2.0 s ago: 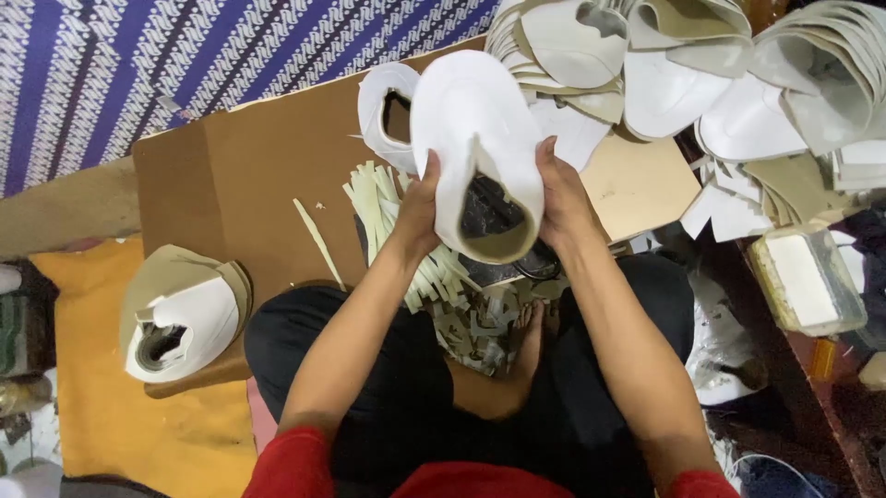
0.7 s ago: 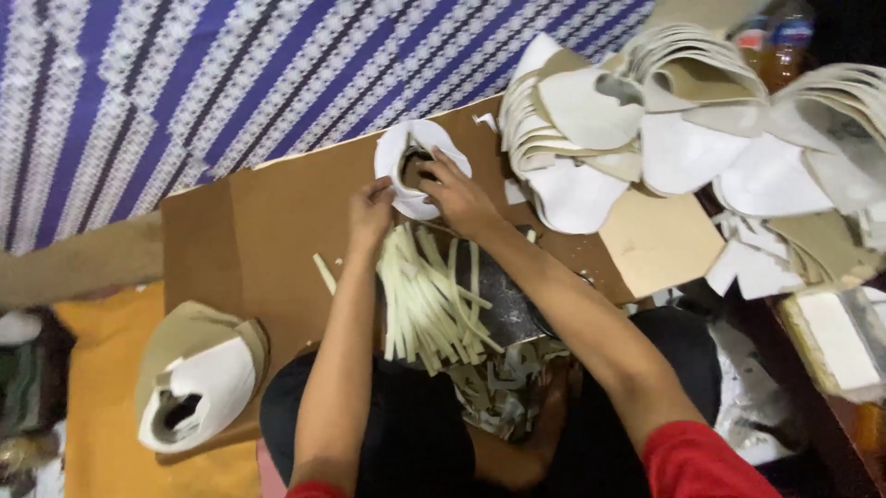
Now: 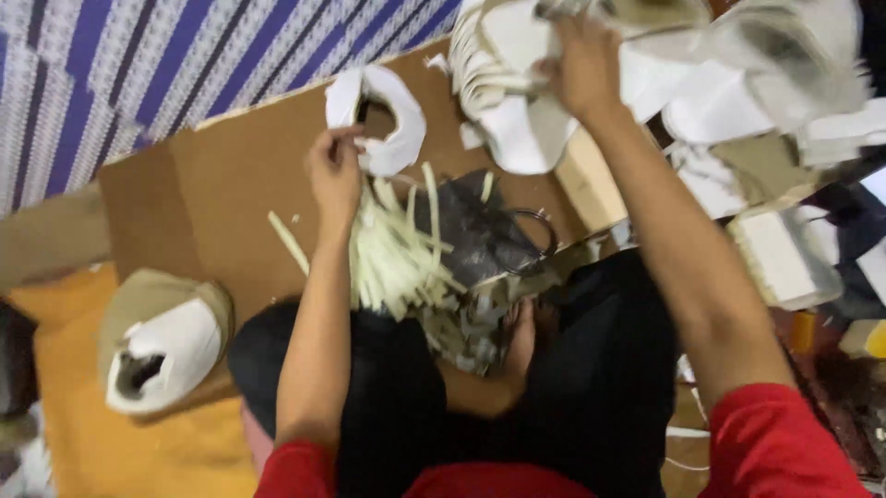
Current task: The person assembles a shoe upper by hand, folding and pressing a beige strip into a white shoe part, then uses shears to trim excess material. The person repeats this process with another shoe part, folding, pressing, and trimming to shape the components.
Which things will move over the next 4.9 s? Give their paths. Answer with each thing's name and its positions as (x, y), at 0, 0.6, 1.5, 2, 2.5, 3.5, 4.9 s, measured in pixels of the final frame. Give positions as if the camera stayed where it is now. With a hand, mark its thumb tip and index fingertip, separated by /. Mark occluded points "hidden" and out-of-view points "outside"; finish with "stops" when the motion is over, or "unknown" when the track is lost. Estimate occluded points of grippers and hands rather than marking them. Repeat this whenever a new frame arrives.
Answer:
white shoe upper with beige lining: (526, 39) (526, 39) (528, 31) (505, 102) (475, 243) (433, 215) (420, 138)
thin beige strip: hidden (407, 178) outside (545, 96) (493, 174) (486, 151) (486, 206)
left hand: (344, 147)/(360, 131) (425, 204)/(424, 199) (434, 192)/(434, 192) (435, 142)/(434, 89) (459, 225)/(452, 210) (442, 206)/(443, 189) (431, 168)/(446, 169)
right hand: (542, 66)/(552, 16) (431, 183)/(443, 195) (543, 24)/outside (576, 91)/(564, 81) (506, 172)/(508, 167) (465, 193)/(466, 158) (484, 222)/(471, 186)

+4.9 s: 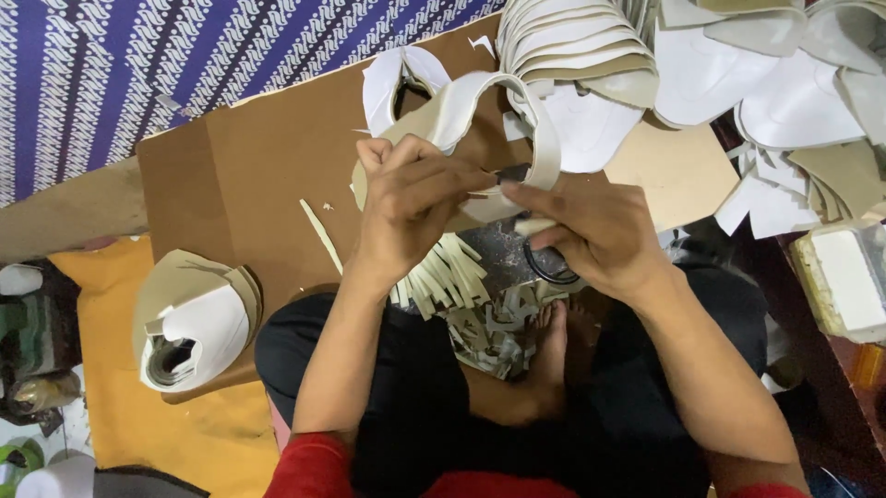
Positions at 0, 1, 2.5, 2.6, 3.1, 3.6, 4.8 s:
white shoe upper with beige lining: (464, 145) (481, 197) (477, 253) (475, 252) (474, 251) (479, 260) (480, 257)
thin beige strip: (533, 224) (521, 232) (528, 250) (532, 251) (537, 251) (529, 253) (533, 259)
left hand: (473, 179)/(492, 182) (484, 228)/(495, 226) (494, 252)/(497, 242) (496, 253)/(500, 248) (507, 256)/(505, 252) stops
right hand: (530, 243)/(516, 200) (509, 243)/(508, 235) (504, 269)/(514, 256) (515, 270)/(517, 256) (517, 269)/(527, 253) (502, 277)/(530, 260) (518, 280)/(522, 268)

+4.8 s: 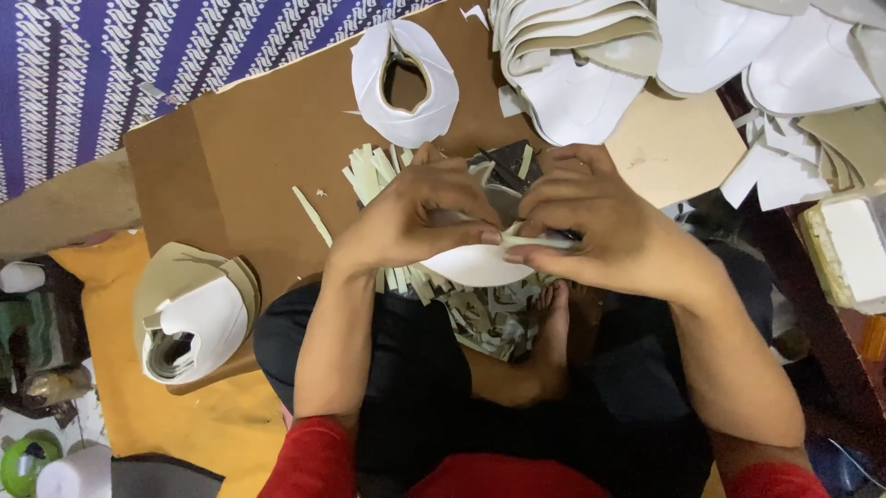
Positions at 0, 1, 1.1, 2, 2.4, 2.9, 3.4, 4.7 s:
white shoe upper with beige lining: (473, 242) (500, 255) (500, 255) (504, 255) (512, 257) (509, 239) (476, 184) (470, 194)
thin beige strip: (529, 242) (506, 239) (514, 246) (522, 250) (530, 240) (538, 224) (489, 149) (486, 158)
black metal shears: (504, 170) hidden hidden hidden hidden hidden (555, 234) (528, 222)
left hand: (500, 243)/(500, 239) (505, 252)/(499, 231) (507, 240)/(507, 242) (508, 264)/(506, 245) (507, 254)/(516, 233) (511, 235)/(508, 236) (457, 168)/(459, 160) (454, 167)/(454, 161)
right hand: (514, 265)/(518, 252) (513, 264)/(546, 265) (503, 265)/(533, 261) (512, 267)/(519, 262) (523, 266)/(520, 249) (523, 249)/(523, 228) (551, 239)/(566, 205) (527, 242)/(540, 220)

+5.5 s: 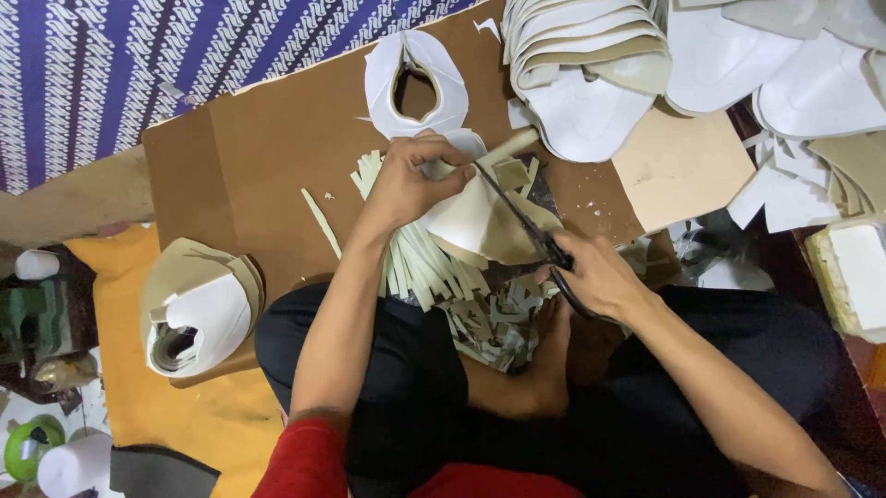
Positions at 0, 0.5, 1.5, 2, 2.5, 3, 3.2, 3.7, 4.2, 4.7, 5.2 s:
white shoe upper with beige lining: (480, 208) (457, 224) (560, 188) (491, 153) (474, 201) (507, 173) (516, 209) (517, 228) (505, 127) (456, 126) (530, 166)
black metal shears: (540, 238) (550, 198) (566, 216) (584, 235) stops
left hand: (468, 176)/(473, 171) (454, 183)/(449, 179) (504, 195)/(493, 125) (484, 133)/(475, 91) (420, 156)/(447, 136) (437, 145)/(455, 123) (429, 161)/(447, 142) (432, 158)/(473, 161) (407, 115)/(465, 92) (488, 155)/(497, 128) (466, 140)/(493, 133)
right hand: (536, 273)/(554, 267) (561, 223)/(580, 202) (612, 129)/(615, 110) (524, 207)/(526, 161) (598, 127)/(542, 138) (579, 133)/(544, 137) (620, 143)/(577, 150) (656, 140)/(610, 141) (590, 123)/(542, 110) (474, 214)/(486, 155) (631, 122)/(607, 137)

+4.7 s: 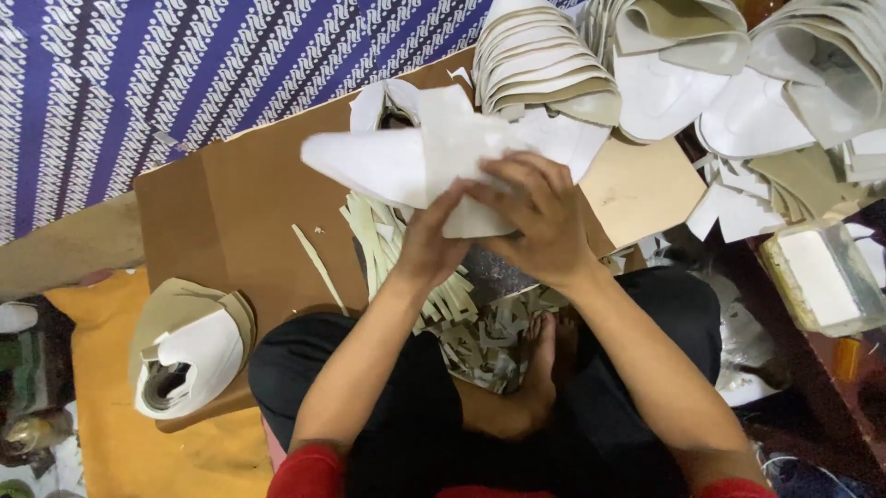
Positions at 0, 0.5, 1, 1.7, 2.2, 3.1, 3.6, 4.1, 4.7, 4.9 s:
white shoe upper with beige lining: (436, 159) (504, 192) (507, 209) (494, 172) (526, 187) (520, 188) (519, 189) (513, 168) (518, 207) (522, 206)
left hand: (466, 183)/(472, 159) (446, 172)/(469, 165) (474, 189)/(486, 174) (458, 163)/(467, 176) (475, 183)/(498, 168) (493, 192)/(504, 179) (494, 185)/(506, 178) (432, 156)/(466, 150) (486, 181)/(499, 183) (491, 188)/(501, 179)
right hand: (457, 235)/(463, 182) (589, 151)/(570, 164) (561, 123)/(563, 138) (548, 155)/(553, 146) (574, 126)/(576, 122) (523, 179)/(540, 161) (529, 175)/(544, 159) (673, 127)/(551, 160) (537, 165)/(549, 158) (539, 185)/(547, 173)

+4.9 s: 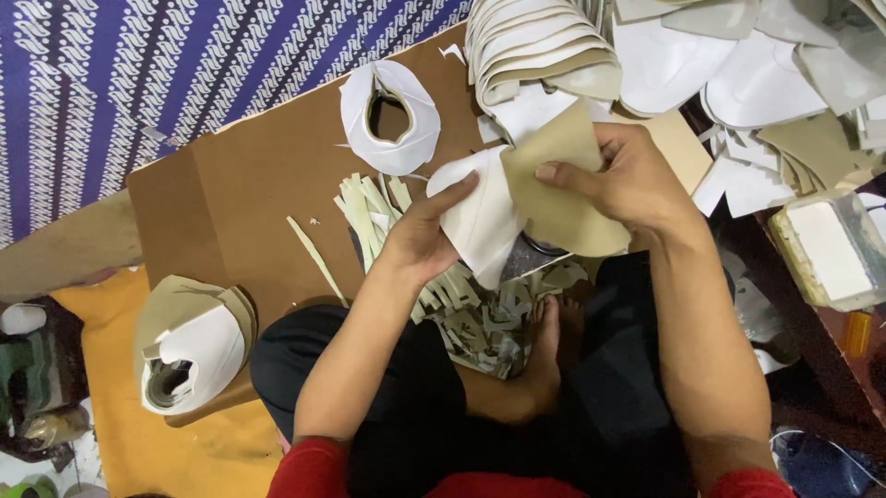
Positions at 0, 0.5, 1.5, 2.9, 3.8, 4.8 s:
white shoe upper with beige lining: (515, 191) (511, 180) (492, 150) (492, 189) (481, 183) (532, 156)
left hand: (483, 174)/(494, 163) (491, 184)/(494, 166) (414, 165)/(449, 158) (458, 178)/(467, 158) (417, 136)/(468, 143) (511, 177)/(514, 155)
right hand: (533, 169)/(540, 156) (516, 160)/(528, 155) (544, 128)/(549, 109) (504, 155)/(513, 162) (498, 198)/(510, 178) (591, 154)/(653, 94)

